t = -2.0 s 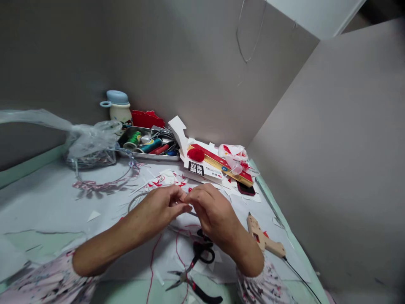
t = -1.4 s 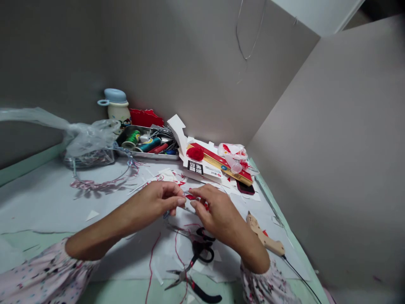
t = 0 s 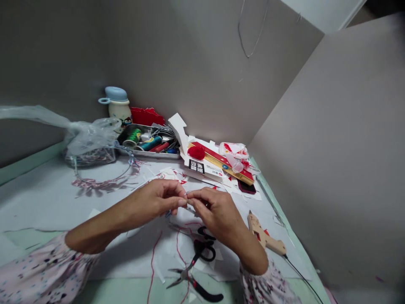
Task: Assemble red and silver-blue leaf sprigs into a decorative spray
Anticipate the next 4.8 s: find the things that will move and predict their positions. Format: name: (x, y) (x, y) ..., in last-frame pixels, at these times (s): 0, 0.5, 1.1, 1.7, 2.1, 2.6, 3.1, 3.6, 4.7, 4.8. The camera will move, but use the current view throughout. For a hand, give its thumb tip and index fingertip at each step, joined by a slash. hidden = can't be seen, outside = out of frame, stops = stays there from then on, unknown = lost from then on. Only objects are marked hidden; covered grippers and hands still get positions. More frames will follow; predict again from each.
wire band with red and silver-blue leaf sprigs: (188, 203) (188, 201) (187, 198) stops
left hand: (190, 202)/(184, 205) (190, 199)/(183, 201) (187, 198)/(182, 197) (177, 196)/(180, 197) (178, 192)/(180, 194) (180, 190)/(180, 191) (181, 192)/(181, 194) (182, 192)/(184, 193) (185, 185)/(184, 176) (177, 181)/(172, 185)
right hand: (192, 201)/(182, 200) (194, 202)/(189, 204) (195, 203)/(188, 206) (196, 197)/(192, 193) (192, 192)/(185, 190) (192, 195)/(189, 183) (188, 193)/(186, 192) (189, 193)/(189, 198) (198, 186)/(195, 187) (198, 188)/(195, 188)

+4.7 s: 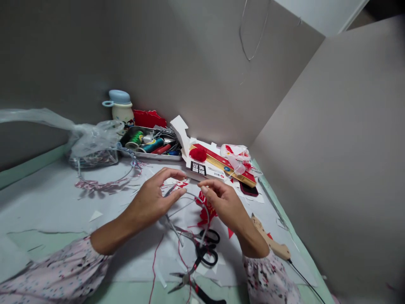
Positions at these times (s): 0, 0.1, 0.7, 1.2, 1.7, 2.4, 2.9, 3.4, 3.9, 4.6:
wire band with red and silver-blue leaf sprigs: (190, 198) (189, 200) (183, 201) (206, 174) (199, 172) (200, 174) (198, 174) (195, 173) (206, 176) (213, 177)
left hand: (188, 186)/(186, 178) (179, 183)/(175, 186) (187, 211)/(188, 217) (206, 191)/(208, 193) (192, 191)/(196, 178) (187, 195)/(195, 183) (192, 188)/(196, 187) (193, 189)/(193, 188) (203, 200)/(201, 203) (199, 197)/(198, 192)
right hand: (201, 187)/(197, 189) (201, 190)/(197, 190) (212, 199)/(206, 199) (222, 196)/(217, 190) (199, 187)/(197, 180) (197, 188)/(196, 192) (196, 190)/(194, 193) (198, 191)/(196, 191) (202, 187)/(200, 185) (204, 184)/(205, 185)

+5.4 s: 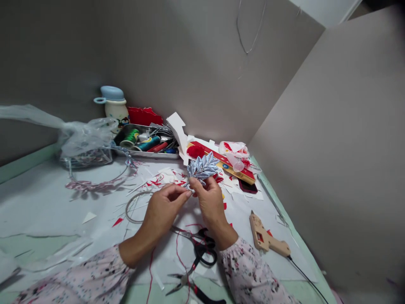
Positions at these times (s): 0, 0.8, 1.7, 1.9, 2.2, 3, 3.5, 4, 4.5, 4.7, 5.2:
wire band with red and silver-blue leaf sprigs: (202, 171) (208, 172) (205, 157) (205, 146) (200, 143) (194, 176) (194, 176) (198, 184) (199, 187) stops
yellow lighter: (225, 205) (225, 205) (225, 205) (225, 205) (225, 205) (225, 205) (211, 201) (206, 193) (197, 198) (197, 197) (204, 200)
left hand: (192, 192)/(191, 195) (190, 190)/(189, 190) (187, 183)/(187, 188) (185, 180)/(186, 183) (181, 175)/(181, 175) (190, 184)/(189, 189) (189, 185)/(186, 190) (190, 198)/(188, 202) (186, 203)/(184, 208) stops
right hand: (192, 178)/(194, 181) (195, 178)/(192, 181) (194, 170)/(192, 177) (190, 165)/(194, 178) (191, 158)/(187, 164) (214, 196)/(209, 193) (218, 205)/(212, 204) (198, 197)/(204, 204) (197, 199)/(199, 208) (199, 199)/(197, 205) (193, 203)/(203, 206)

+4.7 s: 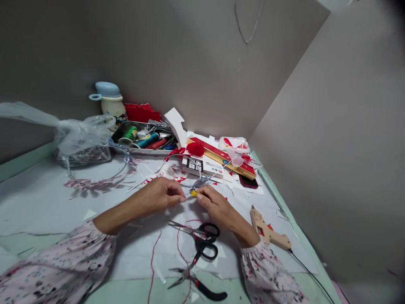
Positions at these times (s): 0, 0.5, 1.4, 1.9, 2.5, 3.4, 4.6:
yellow lighter: (196, 193) (203, 196) (196, 197) (197, 196) (203, 195) (222, 193) hidden
left hand: (185, 200)/(183, 205) (184, 199)/(183, 204) (183, 204)/(181, 208) (184, 203)/(181, 209) (183, 203)/(182, 208) (181, 219)/(182, 221) (177, 165)/(175, 173)
right hand: (198, 195)/(197, 201) (192, 199)/(202, 202) (192, 200)/(197, 199) (192, 199)/(197, 201) (195, 196)/(202, 200) (224, 198)/(226, 196) (208, 187)/(210, 193)

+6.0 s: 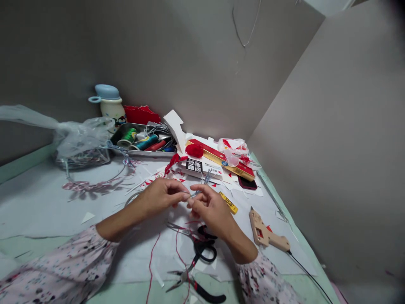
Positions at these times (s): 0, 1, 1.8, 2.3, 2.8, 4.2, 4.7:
wire band with red and silver-blue leaf sprigs: (199, 185) (198, 188) (194, 182) (184, 174) (196, 182) stops
left hand: (191, 197)/(190, 201) (181, 183)/(168, 200) (187, 194)/(188, 197) (174, 189)/(176, 176) (193, 194)/(193, 192) (186, 185)/(181, 190) (179, 188)/(177, 190)
right hand: (187, 201)/(189, 191) (196, 192)/(196, 199) (213, 189)/(210, 196) (205, 190)/(203, 197) (204, 191)/(197, 193) (225, 178)/(222, 172) (228, 162)/(226, 161)

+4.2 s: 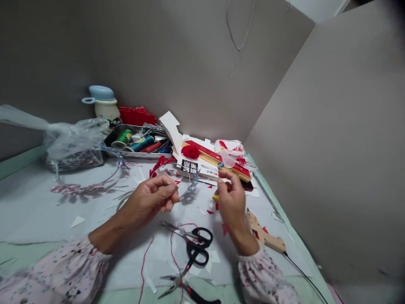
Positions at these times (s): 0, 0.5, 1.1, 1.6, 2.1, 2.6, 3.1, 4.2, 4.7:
yellow lighter: (216, 198) (216, 198) (216, 198) (216, 199) (217, 199) (217, 199) (219, 193) (203, 212) (205, 210)
left hand: (179, 187)/(174, 192) (171, 190)/(169, 192) (185, 197)/(184, 196) (191, 206)/(192, 193) (191, 203)/(190, 204) stops
right hand: (220, 180)/(217, 173) (224, 163)/(222, 163) (217, 173)/(211, 169) (189, 214)/(186, 202) (195, 199)/(193, 202) (219, 197)/(217, 197) (220, 201)/(217, 199) (194, 213)/(204, 219) (197, 211)/(205, 218)

